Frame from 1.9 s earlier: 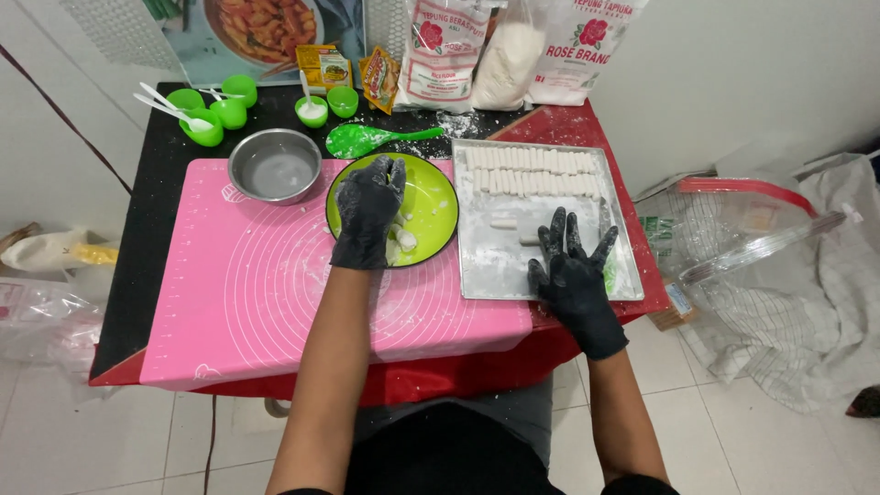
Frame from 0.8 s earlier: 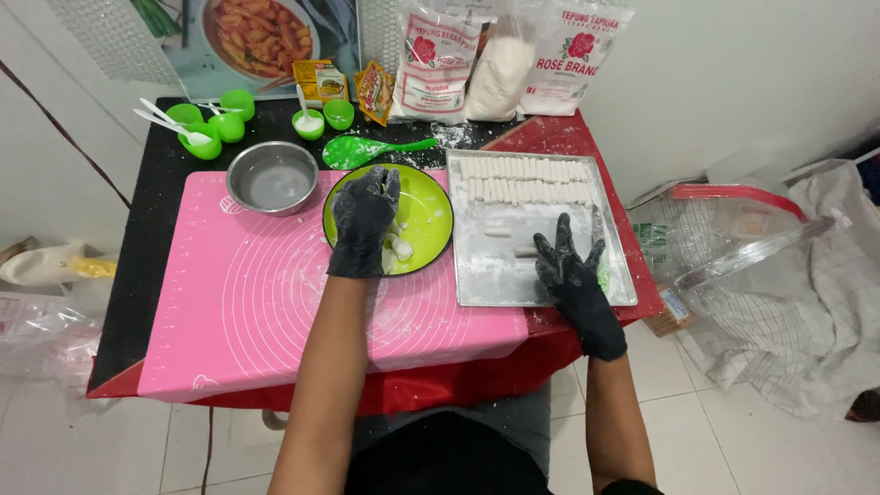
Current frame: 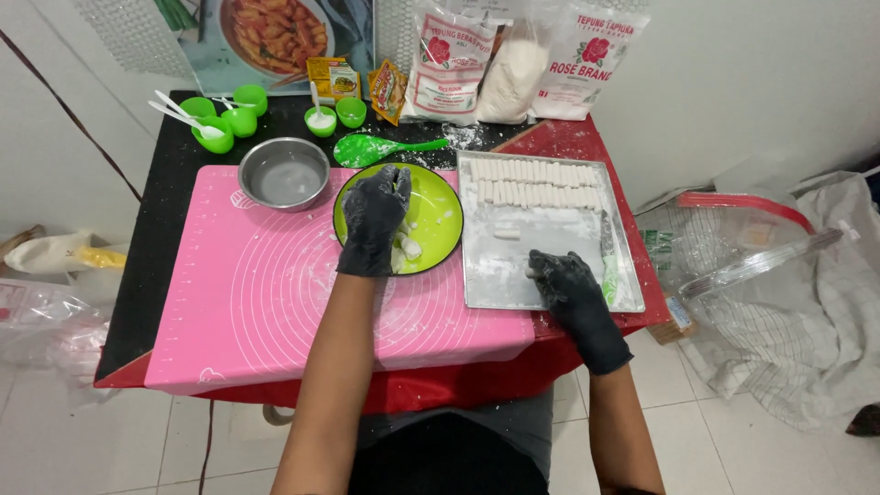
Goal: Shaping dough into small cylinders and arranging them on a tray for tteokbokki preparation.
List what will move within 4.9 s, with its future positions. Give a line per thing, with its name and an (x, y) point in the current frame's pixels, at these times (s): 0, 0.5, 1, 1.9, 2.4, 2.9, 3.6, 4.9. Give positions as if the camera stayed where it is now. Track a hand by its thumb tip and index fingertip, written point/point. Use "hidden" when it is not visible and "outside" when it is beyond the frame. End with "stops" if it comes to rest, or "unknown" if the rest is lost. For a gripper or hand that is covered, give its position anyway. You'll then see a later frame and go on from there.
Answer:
small white dough cylinder: (532, 272) (492, 203) hidden hidden (473, 190) stops
small white dough cylinder: (507, 234) (507, 234) (507, 234) (507, 234) (507, 234) (504, 241) (499, 252) (501, 257)
right hand: (535, 280)/(531, 260) (488, 199)/(493, 182) (482, 186)/(474, 170) (476, 210)/(468, 179) (484, 201)/(482, 167) (500, 274)/(492, 243) (484, 272)/(496, 234) (490, 278)/(508, 235)

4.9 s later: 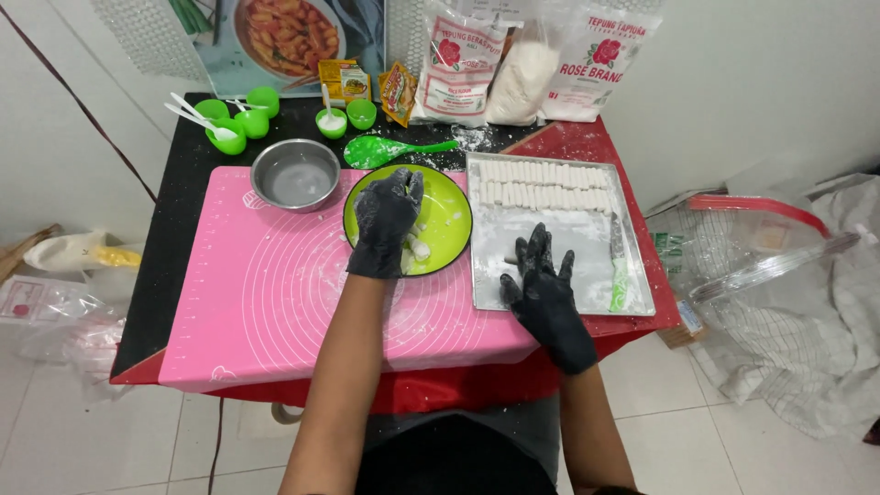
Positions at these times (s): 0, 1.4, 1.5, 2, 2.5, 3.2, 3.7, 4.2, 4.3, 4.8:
knife with green handle: (617, 261) (617, 261) (617, 261) (617, 261) (617, 261) (614, 269) (524, 287) (520, 288) (520, 289) (578, 259)
right hand: (502, 281)/(520, 238) (515, 266)/(525, 222) (527, 269)/(537, 228) (509, 267)/(523, 228) (577, 240)/(604, 210) (596, 274)/(610, 259) (516, 306)/(524, 275) (514, 306)/(521, 274) (514, 306)/(522, 277) (580, 279)/(584, 252)

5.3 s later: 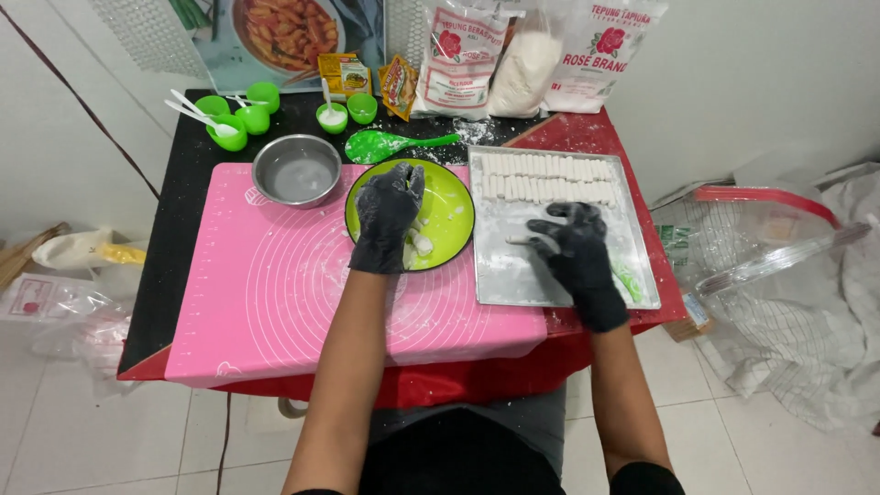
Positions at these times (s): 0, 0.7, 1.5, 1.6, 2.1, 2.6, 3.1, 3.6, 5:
handful of white dough scraps: (408, 180) (388, 170) hidden hidden hidden hidden (415, 238) (410, 241) hidden
left hand: (416, 169)/(410, 178) (394, 151)/(391, 160) (388, 152)/(386, 160) (389, 151)/(386, 160) (403, 162)/(399, 170) (405, 214)/(402, 205) (415, 224)/(409, 221) (428, 242)/(421, 217) (420, 238)/(418, 228)
right hand: (533, 243)/(530, 226) (439, 220)/(446, 217) (421, 244)/(419, 222) (424, 241)/(417, 226) (419, 235)/(417, 234) (424, 242)/(428, 231) (414, 248)/(415, 228) (414, 242)/(404, 211) (502, 284)/(516, 237)

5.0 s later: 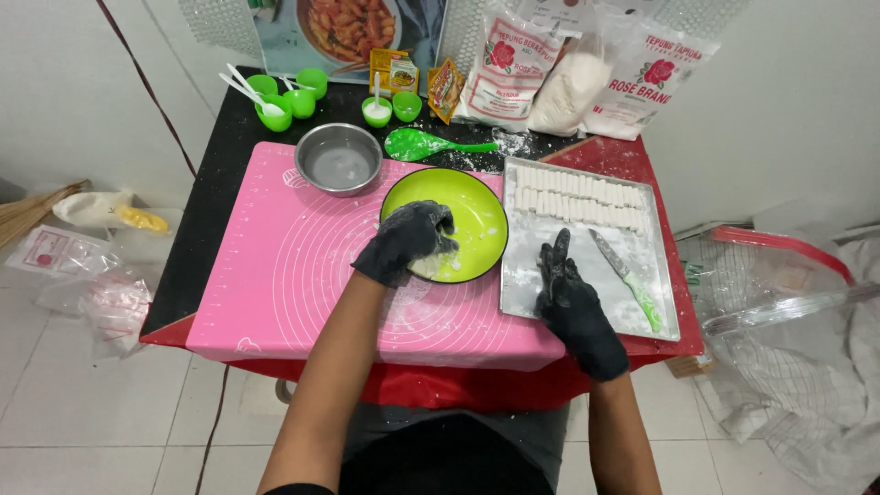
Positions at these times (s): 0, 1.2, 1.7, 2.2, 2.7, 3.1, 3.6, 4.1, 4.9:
small white dough cylinder: (540, 261) (551, 244) (547, 238) (550, 245) (553, 257) (555, 268) (556, 278) (558, 289) (624, 232)
right hand: (529, 296)/(549, 252) (558, 278)/(569, 214) (553, 278)/(558, 225) (574, 301)/(562, 255) (527, 270)/(542, 230) (555, 318)/(561, 271) (518, 264)/(548, 224) (577, 309)/(584, 285) (650, 222)/(662, 215)

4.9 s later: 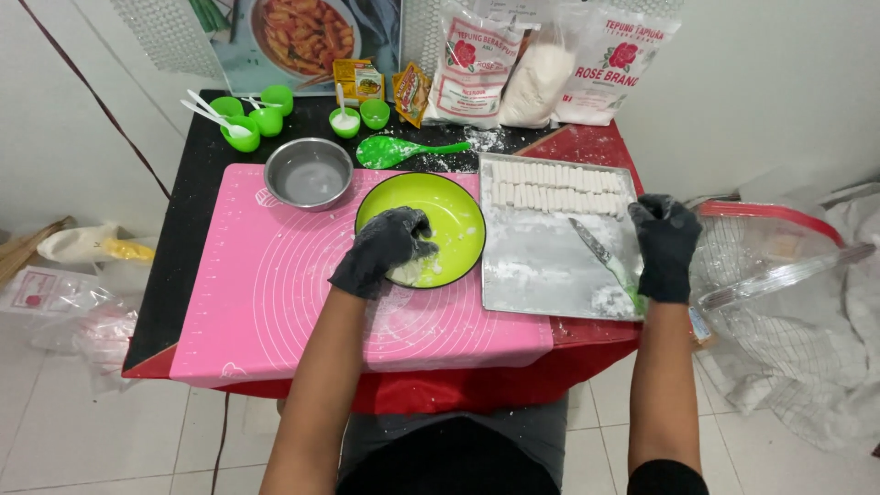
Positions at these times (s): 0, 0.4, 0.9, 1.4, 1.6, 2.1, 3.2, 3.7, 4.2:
small white dough cylinder: (604, 218) (627, 195) (634, 198) (628, 203) (629, 203) (628, 203) hidden hidden hidden
left hand: (434, 244)/(426, 233) (432, 243)/(425, 231) (433, 243)/(426, 231) (432, 243)/(427, 232) (433, 243)/(427, 232) (433, 243)/(427, 231) (419, 220)/(421, 208) (416, 216)/(425, 204) (408, 204)/(422, 193)
right hand: (629, 205)/(640, 197) (630, 174)/(634, 170) (643, 186)/(642, 177) (635, 188)/(637, 174) (635, 187)/(637, 173) (633, 185)/(636, 174) (410, 282)/(410, 235) (427, 245)/(427, 233) (409, 250)/(409, 225)

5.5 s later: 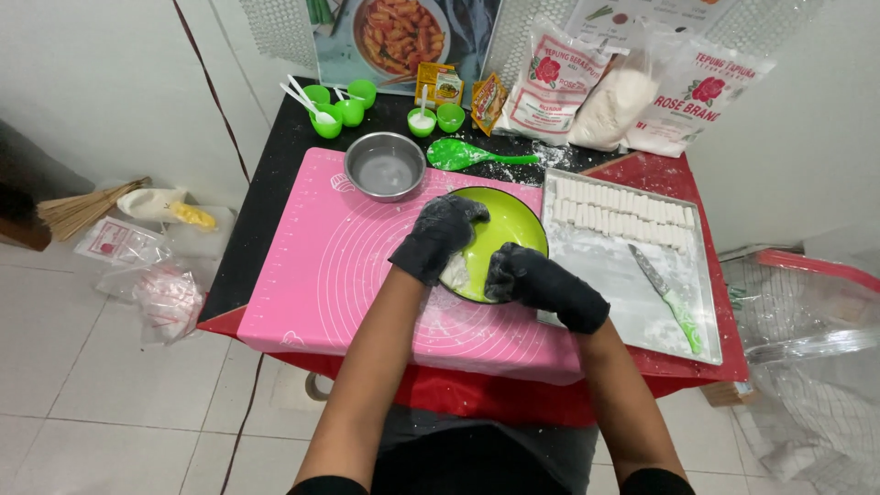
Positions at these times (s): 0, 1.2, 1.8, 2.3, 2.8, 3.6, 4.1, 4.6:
handful of white dough scraps: hidden hidden hidden (479, 225) (453, 235) hidden hidden (473, 222)
soft white dough piece: (455, 272) (455, 272) (455, 272) (455, 272) (455, 272) (453, 266) (457, 264) (523, 216)
left hand: (472, 220)/(488, 208) (468, 216)/(486, 210) (475, 213)/(488, 207) (478, 174)/(500, 190) (464, 163)/(473, 211) (443, 158)/(452, 201) (448, 154)/(460, 199) (494, 169)/(498, 190)
right hand: (496, 251)/(498, 264) (463, 291)/(469, 286) (498, 223)/(507, 202) (483, 195)/(488, 190) (477, 271)/(479, 238) (451, 280)/(459, 254) (449, 280)/(455, 246) (502, 224)/(526, 194)

